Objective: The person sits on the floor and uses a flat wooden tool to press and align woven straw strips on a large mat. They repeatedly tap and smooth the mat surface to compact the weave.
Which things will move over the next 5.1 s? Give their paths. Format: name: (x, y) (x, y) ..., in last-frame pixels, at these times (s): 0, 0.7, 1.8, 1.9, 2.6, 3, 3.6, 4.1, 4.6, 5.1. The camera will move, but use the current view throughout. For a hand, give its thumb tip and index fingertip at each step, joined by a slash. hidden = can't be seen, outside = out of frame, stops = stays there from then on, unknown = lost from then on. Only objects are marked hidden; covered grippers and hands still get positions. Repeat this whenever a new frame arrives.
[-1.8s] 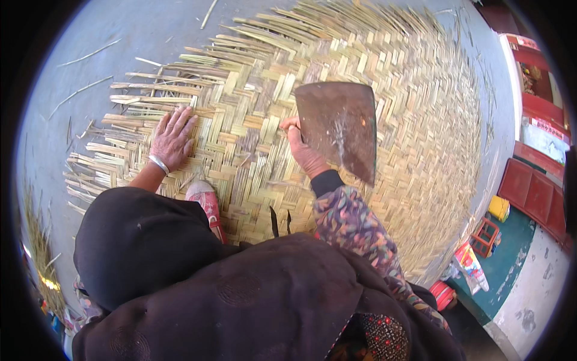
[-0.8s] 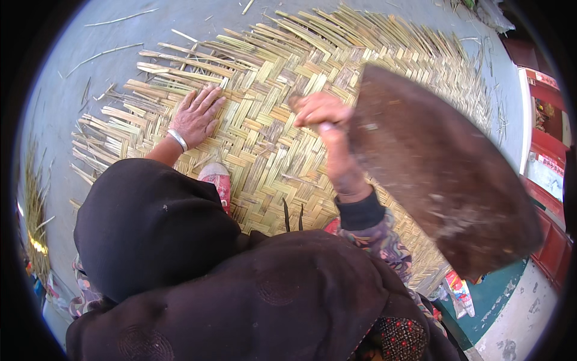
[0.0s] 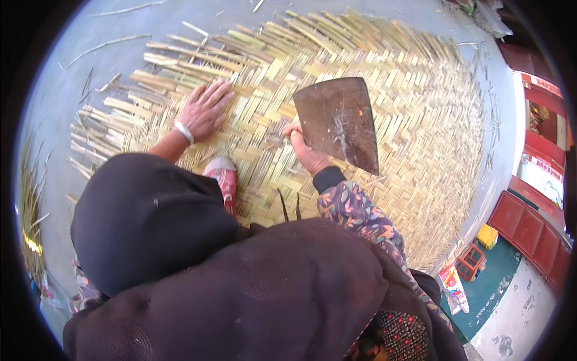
rusty cleaver with wooden handle: (336, 122) (317, 93) (300, 132) (309, 121) (271, 78) (272, 76) (238, 63) (211, 62) (318, 34) (369, 24)
left hand: (222, 115)/(230, 91) (172, 136)/(161, 116) (173, 135)/(162, 114) (173, 136)/(162, 115) (175, 140)/(164, 117) stops
right hand: (289, 132)/(284, 137) (269, 118)/(264, 121) (265, 134)/(267, 133) (255, 121)/(254, 121) (215, 91)/(216, 97) (213, 96)/(212, 104) (190, 91)/(193, 96) (171, 81)/(172, 92) (217, 62)/(209, 75) (258, 25)/(247, 38)

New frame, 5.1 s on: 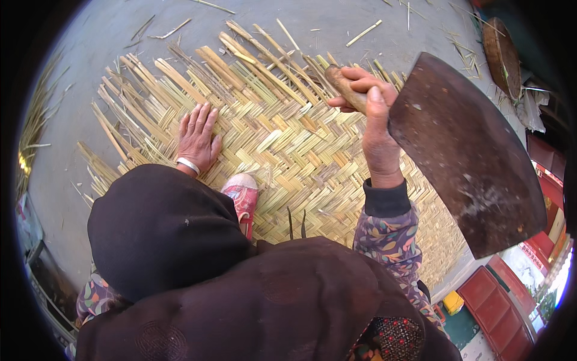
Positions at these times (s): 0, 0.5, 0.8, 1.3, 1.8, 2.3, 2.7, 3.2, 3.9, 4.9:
rusty cleaver with wooden handle: (460, 152) (400, 134) (339, 89) (430, 118) (459, 137) (433, 144) (360, 126) (359, 150) (375, 179) (345, 159)
right hand: (376, 93)/(353, 92) (321, 103)/(312, 106) (284, 93)/(280, 99) (326, 76)/(314, 80) (359, 80)/(343, 77) (349, 101)/(337, 102) (308, 121)/(305, 124) (308, 138)/(304, 138) (309, 156)/(303, 154) (296, 149)/(292, 149)

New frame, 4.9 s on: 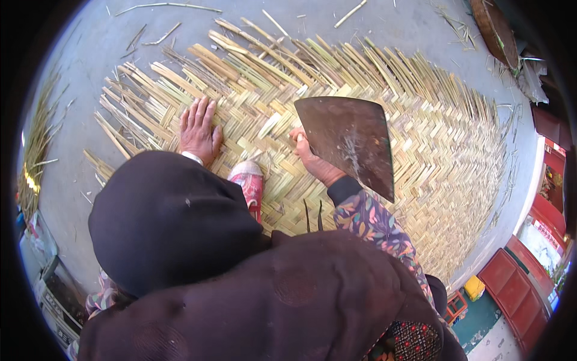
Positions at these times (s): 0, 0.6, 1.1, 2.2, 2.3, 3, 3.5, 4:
rusty cleaver with wooden handle: (347, 140) (336, 83) (350, 161) (387, 151) (383, 144) (344, 163) (331, 119) (303, 113)
left hand: (216, 127)/(213, 101) (219, 127)/(215, 100) (215, 122)/(212, 97) (208, 112)/(209, 89) (209, 101)/(212, 81) (268, 36)/(269, 28) (263, 39)/(265, 30) (271, 36)/(269, 28)
right hand: (297, 135)/(292, 136) (274, 102)/(273, 107) (311, 145)/(306, 138) (359, 185)/(353, 188) (372, 184)/(369, 191) (385, 183)/(383, 165) (387, 142)/(374, 117) (357, 127)/(345, 111)

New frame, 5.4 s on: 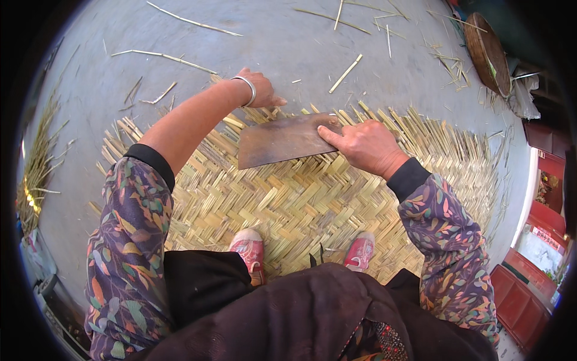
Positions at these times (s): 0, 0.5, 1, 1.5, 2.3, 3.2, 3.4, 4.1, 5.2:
rusty cleaver with wooden handle: (290, 140) (279, 152) (276, 155) (273, 154) (244, 144) (237, 144) (238, 147) (243, 203) (201, 137)
small bunch of straw strip ends: (219, 80) (221, 96) (214, 106) (320, 120) (251, 8) stops
left hand: (281, 105)/(261, 100) (259, 126)/(239, 122) (248, 133)/(239, 129) (313, 130)/(297, 126) (229, 124)/(213, 124) (264, 127)/(255, 122) (218, 1)/outside (161, 148)/(169, 129) (170, 125)/(170, 124)
right hand: (345, 141)/(326, 132) (332, 155)/(313, 142) (324, 163)/(310, 142) (311, 161)/(306, 141) (295, 148)/(280, 130) (273, 149)/(272, 135) (289, 154)/(281, 139) (294, 194)/(272, 182) (246, 133)/(234, 120)

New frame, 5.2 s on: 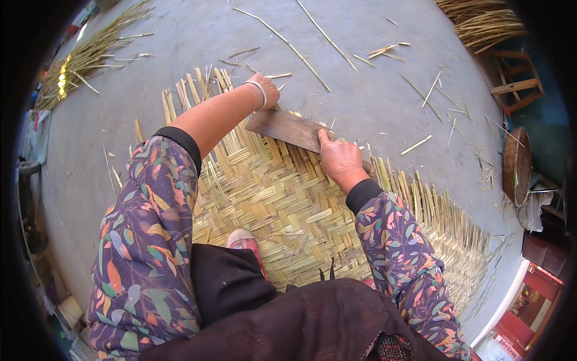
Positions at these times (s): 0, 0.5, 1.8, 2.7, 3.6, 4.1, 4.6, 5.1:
rusty cleaver with wooden handle: (288, 129) (290, 128) (254, 119) (268, 156) (269, 176) stops
left hand: (262, 101)/(260, 101) (286, 41)/(287, 33) (226, 95)/(226, 94) (222, 122)/(226, 117) (223, 126)/(231, 118) (226, 132)/(234, 128) (225, 135)/(236, 125) (224, 134)/(227, 128)
right hand: (330, 149)/(323, 132) (332, 152)/(329, 137) (296, 130)/(292, 113) (319, 159)/(304, 141) (317, 180)/(302, 164) stops

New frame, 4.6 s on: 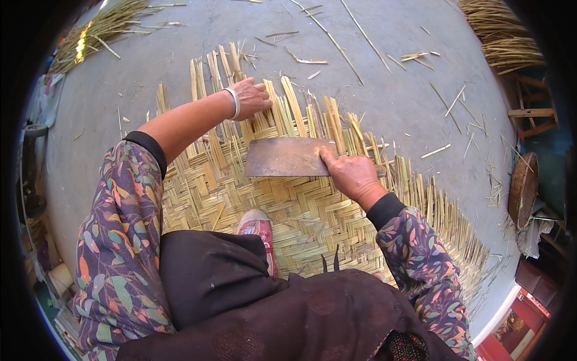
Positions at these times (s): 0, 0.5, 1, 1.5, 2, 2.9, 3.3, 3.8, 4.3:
rusty cleaver with wooden handle: (290, 157) (289, 160) (274, 136) (270, 141) (274, 150) (280, 164) (280, 153) (284, 155) (285, 157)
small bunch of straw strip ends: (238, 70) (231, 64) (233, 60) (211, 86) (265, 8) stops
left hand: (251, 114)/(262, 106) (249, 112)/(254, 107) (245, 111)/(251, 104) (247, 117)/(244, 118) (278, 31)/(280, 17) (266, 89)/(257, 88) (262, 89)/(256, 88) (256, 83)/(251, 81) (261, 86)/(252, 83)
right hand: (339, 167)/(326, 149) (338, 168)/(324, 150) (320, 145)/(310, 129) (312, 152)/(306, 131) (318, 165)/(311, 147) (327, 178)/(317, 161) (329, 169)/(318, 151) (333, 171)/(323, 153) (333, 174)/(323, 155)

